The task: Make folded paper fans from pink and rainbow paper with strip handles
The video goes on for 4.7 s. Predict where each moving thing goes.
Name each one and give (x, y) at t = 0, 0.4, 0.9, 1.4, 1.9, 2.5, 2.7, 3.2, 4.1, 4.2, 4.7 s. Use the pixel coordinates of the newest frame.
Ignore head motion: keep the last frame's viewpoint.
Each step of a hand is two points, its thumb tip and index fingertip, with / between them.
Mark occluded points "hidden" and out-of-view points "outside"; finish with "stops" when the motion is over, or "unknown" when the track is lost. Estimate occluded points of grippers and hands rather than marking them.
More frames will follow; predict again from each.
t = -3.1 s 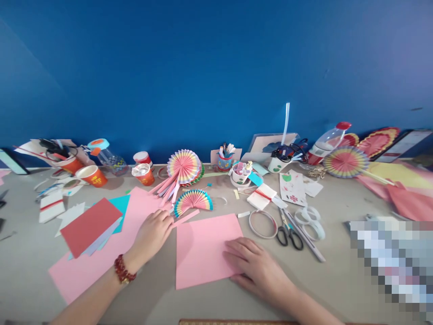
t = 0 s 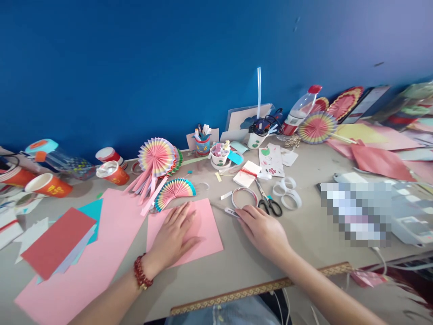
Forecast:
slim craft knife: (242, 218) (243, 226) (248, 243) (249, 248) (247, 253) (233, 261) (225, 264) (218, 269) (202, 273) (196, 275) (156, 309)
left hand: (200, 238)/(198, 212) (202, 246)/(206, 218) (205, 255)/(218, 233) (203, 284)/(222, 247) (203, 286)/(222, 246) (203, 287)/(222, 245) (203, 285)/(221, 244) (204, 272)/(217, 233) unknown
right hand: (242, 216)/(236, 212) (241, 223)/(234, 220) (250, 240)/(239, 237) (255, 249)/(239, 243) (258, 254)/(238, 249) (240, 266)/(223, 256) (232, 268)/(215, 259) (215, 272)/(203, 265) (208, 274)/(192, 268) (201, 277)/(187, 271) (172, 309)/(161, 301)

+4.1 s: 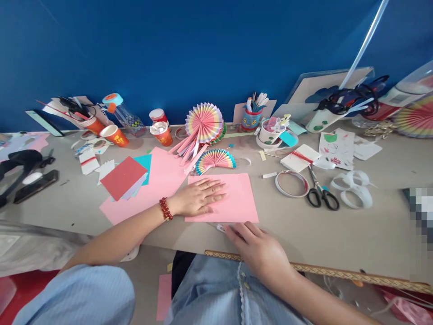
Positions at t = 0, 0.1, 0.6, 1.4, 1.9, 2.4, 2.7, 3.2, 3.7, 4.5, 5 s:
slim craft knife: (235, 234) (230, 234) (195, 246) (301, 215) stops
pink paper half sheet: hidden hidden hidden hidden (229, 227) (122, 170) (173, 185) (175, 187) (181, 195) (152, 179) (157, 180)
stack of red and blue papers: (124, 178) (124, 178) (124, 178) (124, 178) (124, 178) (124, 178) (124, 178) (127, 175) (155, 157) stops
right hand: (241, 237)/(226, 228) (234, 237)/(222, 228) (206, 251)/(198, 242) (259, 213)/(250, 201) (258, 218)/(244, 207) (249, 229)/(236, 208) (248, 228)/(237, 210) (247, 228)/(237, 207) (248, 228)/(238, 209) (250, 227)/(238, 210) (245, 228)/(240, 210)

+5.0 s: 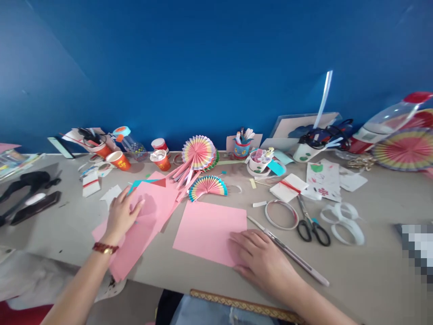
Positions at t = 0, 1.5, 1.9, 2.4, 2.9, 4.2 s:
pink paper sheet, folded and trimmed: (211, 232) (222, 241) (218, 237) (220, 230) stops
left hand: (143, 200)/(140, 188) (202, 274)/(219, 258) (203, 234)/(207, 223) (222, 285)/(226, 239) (221, 285)/(223, 236) (221, 280)/(223, 236)
right hand: (235, 262)/(229, 241) (248, 274)/(235, 250) (244, 236)/(232, 217) (242, 223)/(227, 209) (238, 221)/(225, 205) (242, 218)/(237, 208)

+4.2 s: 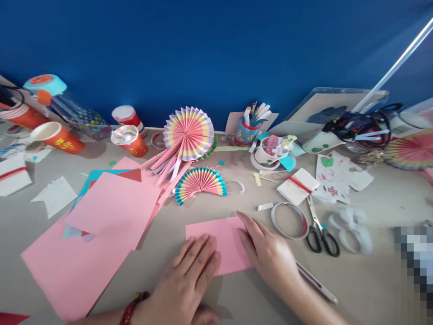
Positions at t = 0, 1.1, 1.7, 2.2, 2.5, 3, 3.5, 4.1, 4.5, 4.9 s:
left hand: (219, 315)/(222, 255) outside/(231, 263) outside/(223, 259) outside/(232, 277) outside/(205, 280) outside/(202, 282) (176, 321)/(196, 283) (230, 281)/(228, 230) (227, 279)/(229, 238) (225, 271)/(232, 244)
right hand: (246, 229)/(238, 214) (248, 229)/(242, 221) (234, 290)/(227, 267) (239, 303)/(231, 275) (235, 314)/(230, 276) (267, 291)/(255, 272) (275, 295)/(260, 276) (300, 273)/(285, 250) (296, 265)/(279, 246) (305, 273)/(282, 251)

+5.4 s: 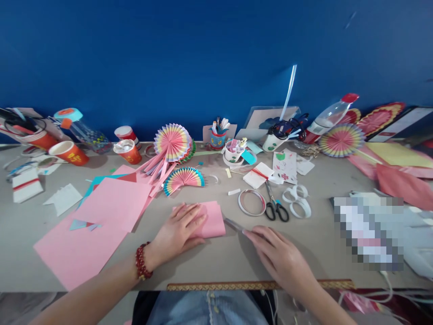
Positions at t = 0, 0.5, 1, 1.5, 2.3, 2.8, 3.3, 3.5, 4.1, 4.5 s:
slim craft knife: (254, 237) (256, 239) (258, 243) (254, 240) (245, 247) (239, 249) (232, 252) (230, 252) (212, 256) (205, 258)
left hand: (203, 239)/(208, 216) (203, 238)/(207, 212) (202, 236)/(206, 213) (205, 250)/(219, 231) (199, 282)/(217, 239) (199, 285)/(218, 238) (193, 236)/(207, 215) (195, 240)/(208, 218) (192, 232)/(204, 210) (189, 230)/(203, 209)
right hand: (262, 243)/(244, 233) (257, 241)/(241, 233) (259, 246)/(241, 236) (249, 243)/(235, 236) (250, 255)/(233, 246) (243, 259)/(228, 249) (230, 261)/(218, 249) (229, 261)/(217, 250) (208, 262)/(200, 253) (201, 260)/(194, 252)

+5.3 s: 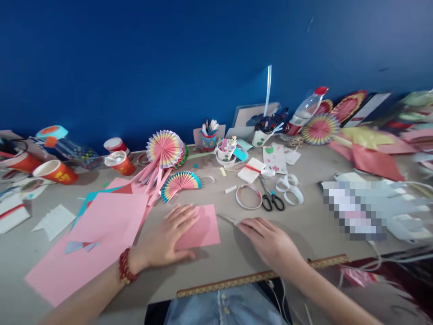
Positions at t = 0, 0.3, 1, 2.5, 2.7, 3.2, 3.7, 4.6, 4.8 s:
pink paper sheet, folded and trimmed: (194, 227) (195, 229) (196, 221) (204, 238) stops
slim craft knife: (251, 232) (252, 216) stops
small pink paper rectangle: hidden hidden (201, 212) (202, 162) stops
left hand: (194, 255)/(201, 215) (196, 247)/(203, 226) (190, 223)/(188, 224) (190, 251)/(195, 253) (189, 245)/(192, 245) (209, 275)/(208, 242) (213, 284)/(205, 239) (216, 288)/(205, 241) (215, 289)/(205, 240)
right hand: (253, 231)/(238, 225) (230, 235)/(223, 216) (216, 212)/(223, 216) (228, 243)/(224, 247) (225, 235)/(221, 239) (219, 226)/(215, 227) (217, 223)/(215, 227) (221, 222)/(216, 218) (221, 221)/(217, 216)

